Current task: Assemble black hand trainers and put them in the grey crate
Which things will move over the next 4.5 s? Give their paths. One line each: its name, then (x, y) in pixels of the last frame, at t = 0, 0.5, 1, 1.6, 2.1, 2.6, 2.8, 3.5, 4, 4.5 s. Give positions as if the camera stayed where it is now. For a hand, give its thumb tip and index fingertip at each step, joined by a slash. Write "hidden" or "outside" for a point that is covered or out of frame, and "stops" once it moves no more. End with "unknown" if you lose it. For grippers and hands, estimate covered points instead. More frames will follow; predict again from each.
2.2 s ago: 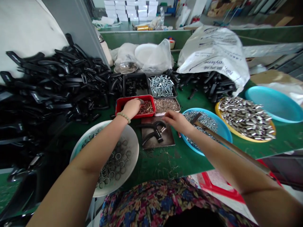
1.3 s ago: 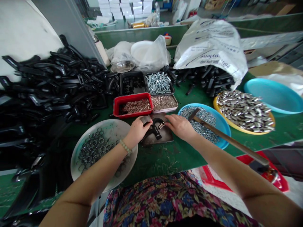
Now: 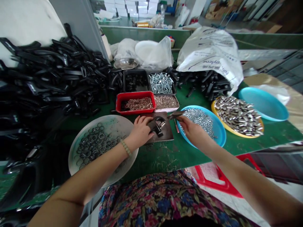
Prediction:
black hand trainer: (157, 126) (158, 131) (157, 130) (157, 130) (160, 129) (160, 128) (160, 129) (162, 130) (161, 130) (159, 127)
wooden-handled hammer: (192, 131) (220, 123) (220, 123) (220, 123) (220, 123) (220, 123) (220, 123) (220, 123) (220, 123) (212, 131)
left hand: (152, 132)/(155, 123) (154, 130)/(151, 133) (163, 95)/(162, 100) (162, 95)/(162, 97) (158, 123)/(158, 123) (158, 128)/(158, 128) (158, 131)/(158, 130) (159, 135)/(159, 131) (159, 135)/(159, 131) (156, 131)/(156, 128)
right hand: (179, 122)/(176, 118) (172, 105)/(172, 105) (167, 101)/(166, 101) (166, 99)/(164, 100) (169, 118)/(168, 118) (166, 119)/(165, 120) (165, 119)/(163, 119) (163, 119)/(162, 120) (163, 121)/(162, 122) (193, 122)/(195, 116)

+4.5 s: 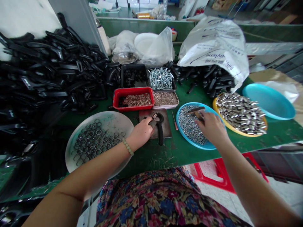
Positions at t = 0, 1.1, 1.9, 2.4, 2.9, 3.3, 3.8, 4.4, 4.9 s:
wooden-handled hammer: (212, 129) (174, 123) (198, 135) (200, 134) (199, 137) (196, 139) (211, 134) (207, 132) (207, 132)
thin red-handled pick tool: (175, 122) (175, 122) (175, 122) (175, 122) (175, 122) (175, 122) (175, 122) (175, 120) (163, 121)
left hand: (154, 128)/(154, 125) (154, 128)/(154, 125) (163, 91)/(161, 94) (157, 119)/(155, 118) (158, 121)/(155, 121) (156, 124)/(155, 123) (154, 118)/(155, 119) (153, 127)/(158, 123) (153, 125)/(156, 123)
right hand: (193, 119)/(195, 113) (173, 120)/(170, 113) (190, 125)/(188, 119) (188, 127)/(185, 121) (187, 130)/(185, 123) (184, 132)/(182, 125) (200, 127)/(202, 119) (174, 115)/(174, 115) (164, 121)/(164, 122)

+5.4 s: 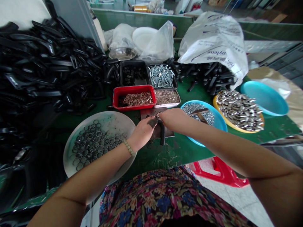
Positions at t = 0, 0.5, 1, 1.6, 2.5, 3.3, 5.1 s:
wooden-handled hammer: (211, 129) (211, 129) (211, 129) (216, 134) (203, 132) (221, 140) hidden
thin red-handled pick tool: (161, 118) (165, 119) (175, 119) (176, 121) (176, 121) hidden hidden
bunch of black hand trainers: (21, 173) (21, 173) (21, 173) (21, 173) (21, 173) (21, 173) outside
left hand: (156, 125)/(158, 122) (156, 124)/(157, 122) (161, 121)/(158, 120) (157, 128)/(159, 120) (128, 120)/(131, 114) (123, 95)/(125, 97) outside
right hand: (164, 119)/(163, 121) (167, 120)/(167, 123) (178, 124)/(176, 116) (203, 125)/(205, 118) (190, 124)/(190, 113) (166, 127)/(170, 125) outside

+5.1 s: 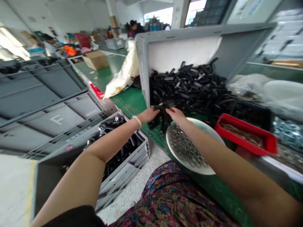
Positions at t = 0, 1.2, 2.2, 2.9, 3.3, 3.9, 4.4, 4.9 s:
bunch of black hand trainers: (161, 118) (153, 122) (72, 157) (64, 163) (60, 166) (61, 167) (60, 168) (60, 164)
left hand: (161, 110)/(159, 116) (158, 121)/(163, 122) (73, 161)/(78, 159) unknown
right hand: (166, 110)/(167, 113) (154, 116)/(155, 114) (131, 153)/(125, 137) (161, 159)/(159, 152) (168, 165)/(164, 158) (166, 173)/(162, 167) (172, 178)/(167, 171) (170, 178)/(165, 172)

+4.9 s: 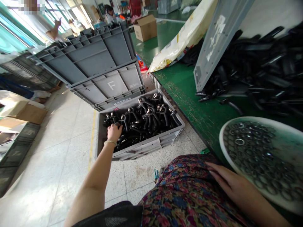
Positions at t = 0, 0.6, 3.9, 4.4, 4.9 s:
left hand: (124, 126)/(123, 126) (151, 111)/(149, 111) (125, 110)/(123, 109) (143, 114)/(138, 111) (140, 131)/(143, 123)

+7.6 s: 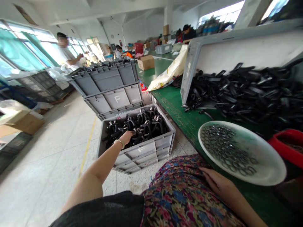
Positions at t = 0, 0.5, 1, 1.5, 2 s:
right hand: (207, 176)/(199, 171) (203, 173)/(196, 168) (209, 180)/(199, 172) (183, 152)/(176, 146) (153, 110)/(157, 109)

